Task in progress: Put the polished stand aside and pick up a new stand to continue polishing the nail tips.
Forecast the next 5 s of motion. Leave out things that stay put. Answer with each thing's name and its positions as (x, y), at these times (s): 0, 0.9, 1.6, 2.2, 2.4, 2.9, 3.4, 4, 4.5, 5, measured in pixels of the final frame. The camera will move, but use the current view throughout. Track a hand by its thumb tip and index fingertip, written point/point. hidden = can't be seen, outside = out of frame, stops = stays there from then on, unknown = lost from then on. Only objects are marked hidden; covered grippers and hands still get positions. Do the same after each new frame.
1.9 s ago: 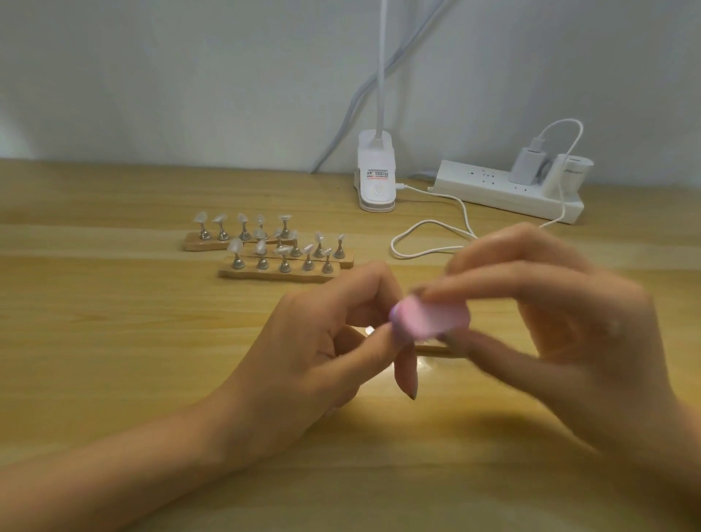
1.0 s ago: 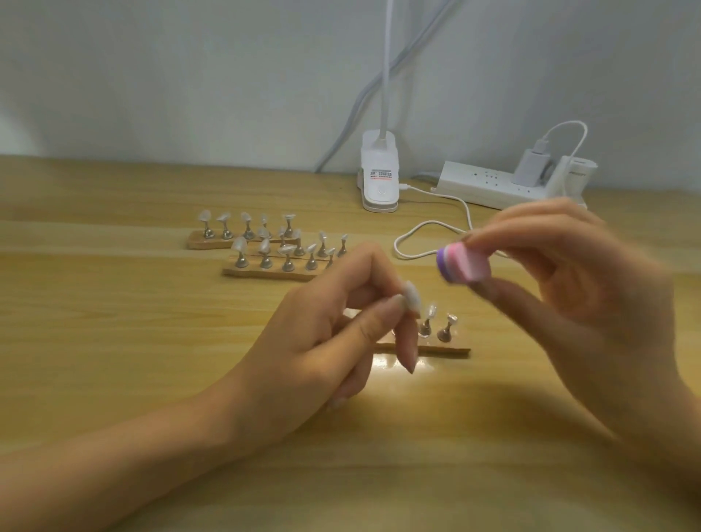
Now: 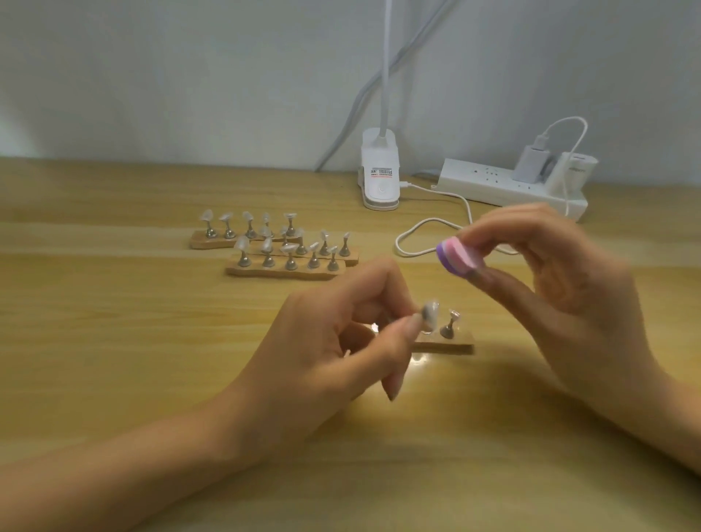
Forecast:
pink and purple nail buffer: (459, 257) (438, 274) (430, 295) (453, 273) (456, 281) (456, 276) (453, 278) (455, 270) (452, 273) (449, 268)
metal nail stand with frosted tip: (426, 316) (412, 299) (407, 307) (402, 315) (397, 293) (405, 333) (381, 313) (376, 308) (373, 310) (371, 321)
clear artificial nail tip: hidden hidden hidden hidden hidden hidden (405, 302) (405, 302) (405, 302) (409, 330)
left hand: (420, 321)/(404, 336) (409, 302)/(405, 318) (411, 306)/(408, 319) (416, 319)/(432, 329) (406, 296)/(422, 287) (413, 326)/(406, 322) (395, 322)/(387, 318) (384, 320)/(370, 316) (384, 323)/(386, 314) (410, 322)/(411, 322)
right hand: (455, 274)/(449, 249) (444, 282)/(442, 256) (443, 281)/(439, 259) (463, 282)/(455, 256) (462, 288)/(460, 255) (466, 283)/(459, 252) (466, 285)/(455, 254) (465, 282)/(455, 251) (461, 282)/(449, 253) (458, 278)/(446, 253)

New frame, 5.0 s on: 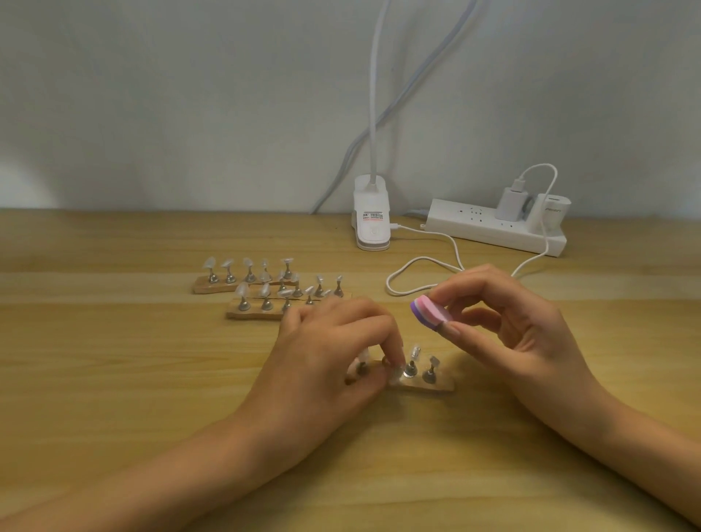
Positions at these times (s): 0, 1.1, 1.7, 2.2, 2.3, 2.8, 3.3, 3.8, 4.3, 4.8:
pink and purple nail buffer: (432, 314) (421, 340) (411, 365) (424, 343) (418, 358) (401, 383) (404, 377) (428, 331) (462, 328) (449, 336)
metal nail stand: (393, 372) (398, 354) hidden hidden hidden hidden hidden (405, 354) (288, 263) (307, 303)
clear artificial nail tip: (396, 374) hidden hidden hidden hidden hidden hidden (412, 347) (348, 303) (348, 303)
left hand: (399, 364)/(400, 365) (404, 357)/(392, 351) (404, 356)/(407, 352) (402, 352)/(395, 351) (402, 358)/(396, 356) (403, 365)/(394, 363) (405, 361)/(398, 363) (406, 354)/(399, 355) (310, 273)/(308, 272) (335, 322)/(323, 315)
right hand: (440, 323)/(428, 299) (427, 350)/(420, 321) (427, 352)/(421, 321) (431, 352)/(424, 320) (432, 352)/(423, 320) (422, 363)/(411, 335) (424, 362)/(410, 333) (445, 328)/(440, 290) (461, 345)/(446, 316) (350, 309)/(352, 296)

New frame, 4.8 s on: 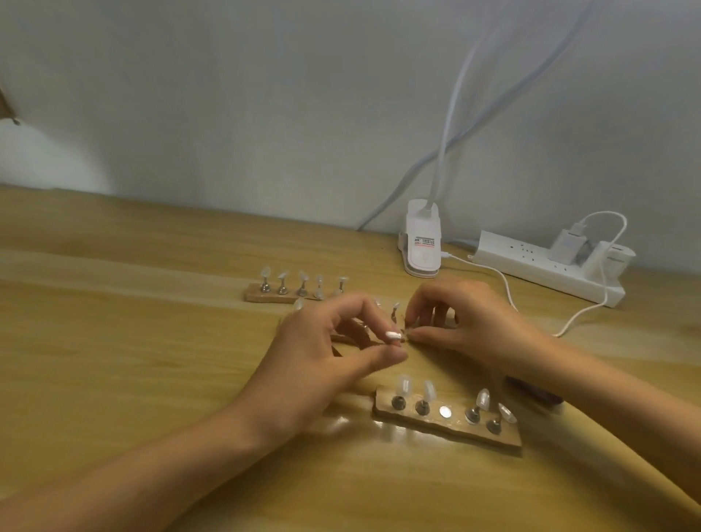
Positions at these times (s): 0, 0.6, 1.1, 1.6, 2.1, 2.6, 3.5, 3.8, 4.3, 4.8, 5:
metal nail stand: (393, 337) (402, 399) (403, 404) (424, 403) (461, 440) (450, 442) (449, 444) (450, 445) stops
left hand: (414, 358)/(398, 348) (399, 412)/(392, 406) (407, 412)/(398, 410) (440, 398)/(422, 397) (466, 454)/(465, 449) (451, 457)/(459, 452) (446, 460)/(454, 455) (452, 461)/(458, 452) (447, 463)/(454, 455) (448, 464)/(452, 452) (454, 466)/(454, 452)
right hand: (403, 337)/(407, 324) (540, 476)/(564, 465) (564, 484)/(546, 478) (530, 449)/(521, 411) (521, 427)/(516, 426) (530, 443)/(532, 455) (521, 405)/(534, 406) (562, 456)/(539, 421) (536, 428)/(533, 414) stops

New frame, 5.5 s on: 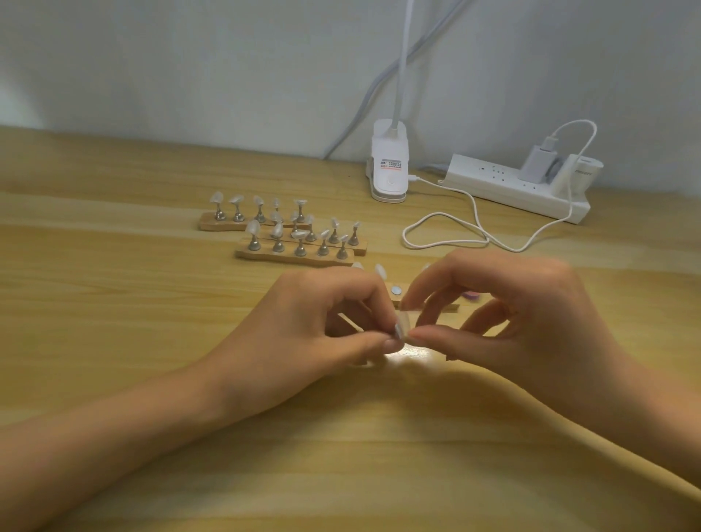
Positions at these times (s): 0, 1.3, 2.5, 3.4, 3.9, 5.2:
pink and purple nail buffer: (471, 295) (471, 295) hidden (464, 266) (415, 288) (423, 265)
metal nail stand: (398, 332) (406, 348) (404, 332) (397, 302) hidden (405, 291)
clear artificial nail tip: (403, 324) (407, 346) (407, 331) (401, 300) hidden (409, 291)
left hand: (392, 349)/(390, 339) (397, 348)/(398, 350) (419, 346)/(406, 340) (398, 313)/(395, 309) (400, 309)/(397, 305) (417, 305)/(391, 308)
right hand: (402, 336)/(412, 313) (402, 373)/(409, 341) (448, 287)/(464, 288) (477, 278)/(445, 250) (425, 292)/(399, 267) (430, 281)/(400, 256)

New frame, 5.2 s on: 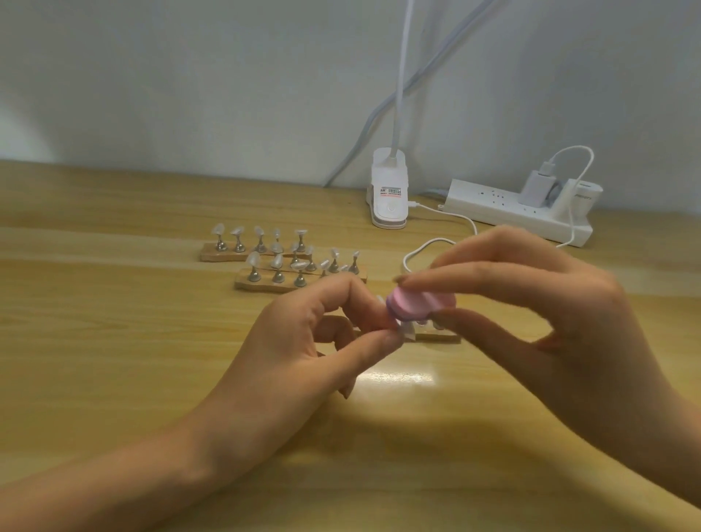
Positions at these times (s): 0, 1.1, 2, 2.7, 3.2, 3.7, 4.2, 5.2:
pink and purple nail buffer: (421, 303) (421, 300) (419, 308) (396, 346) (411, 315) (429, 291) (444, 392) (445, 388)
metal nail stand: (403, 328) (400, 330) (406, 335) hidden hidden (407, 336) (363, 281) (378, 311)
clear artificial nail tip: (407, 328) (402, 326) (406, 334) hidden hidden (353, 450) (353, 450) hidden
left hand: (417, 343)/(389, 347) (413, 348)/(399, 344) (426, 349)/(405, 339) (419, 349)/(397, 349) (424, 346)/(402, 341) (408, 349)/(402, 345) (370, 291)/(358, 287) (384, 329)/(374, 317)
right hand: (429, 318)/(397, 292) (420, 320)/(404, 282) (422, 319)/(405, 284) (417, 329)/(398, 298) (422, 317)/(402, 291) (434, 306)/(418, 268) (432, 427)/(400, 385) (419, 305)/(414, 301)

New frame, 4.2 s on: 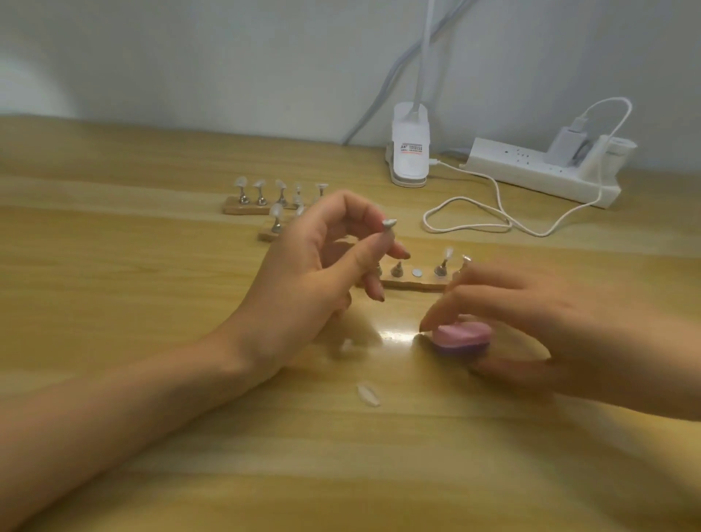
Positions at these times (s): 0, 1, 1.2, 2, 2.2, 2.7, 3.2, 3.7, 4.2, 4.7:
pink and purple nail buffer: (461, 337) (462, 334) (462, 334) (462, 334) (462, 334) (462, 334) (462, 334) (462, 334) (462, 334) (498, 328)
metal nail stand: (389, 225) (404, 253) (405, 251) (410, 264) (414, 269) (409, 274) (382, 188) (430, 263) (426, 263) (418, 281)
clear artificial nail tip: (368, 395) hidden hidden (421, 262) (418, 265) (412, 271) (384, 186) (432, 261) (425, 258) (421, 269)
left hand: (396, 235)/(384, 232) (409, 270)/(399, 261) (409, 272)/(399, 260) (415, 275)/(404, 267) (414, 279)/(403, 273) (409, 289)/(401, 285) (402, 203)/(394, 202) (428, 267)/(450, 251) (434, 271)/(452, 227) (439, 292)/(455, 226)
right hand: (450, 365)/(420, 328) (442, 251)/(437, 248) (439, 245)/(433, 242) (422, 272)/(424, 244) (415, 274)/(422, 248) (414, 277)/(424, 262) (527, 204)/(497, 171) (492, 342)/(465, 311) (484, 351)/(454, 318) (505, 341)/(491, 315)

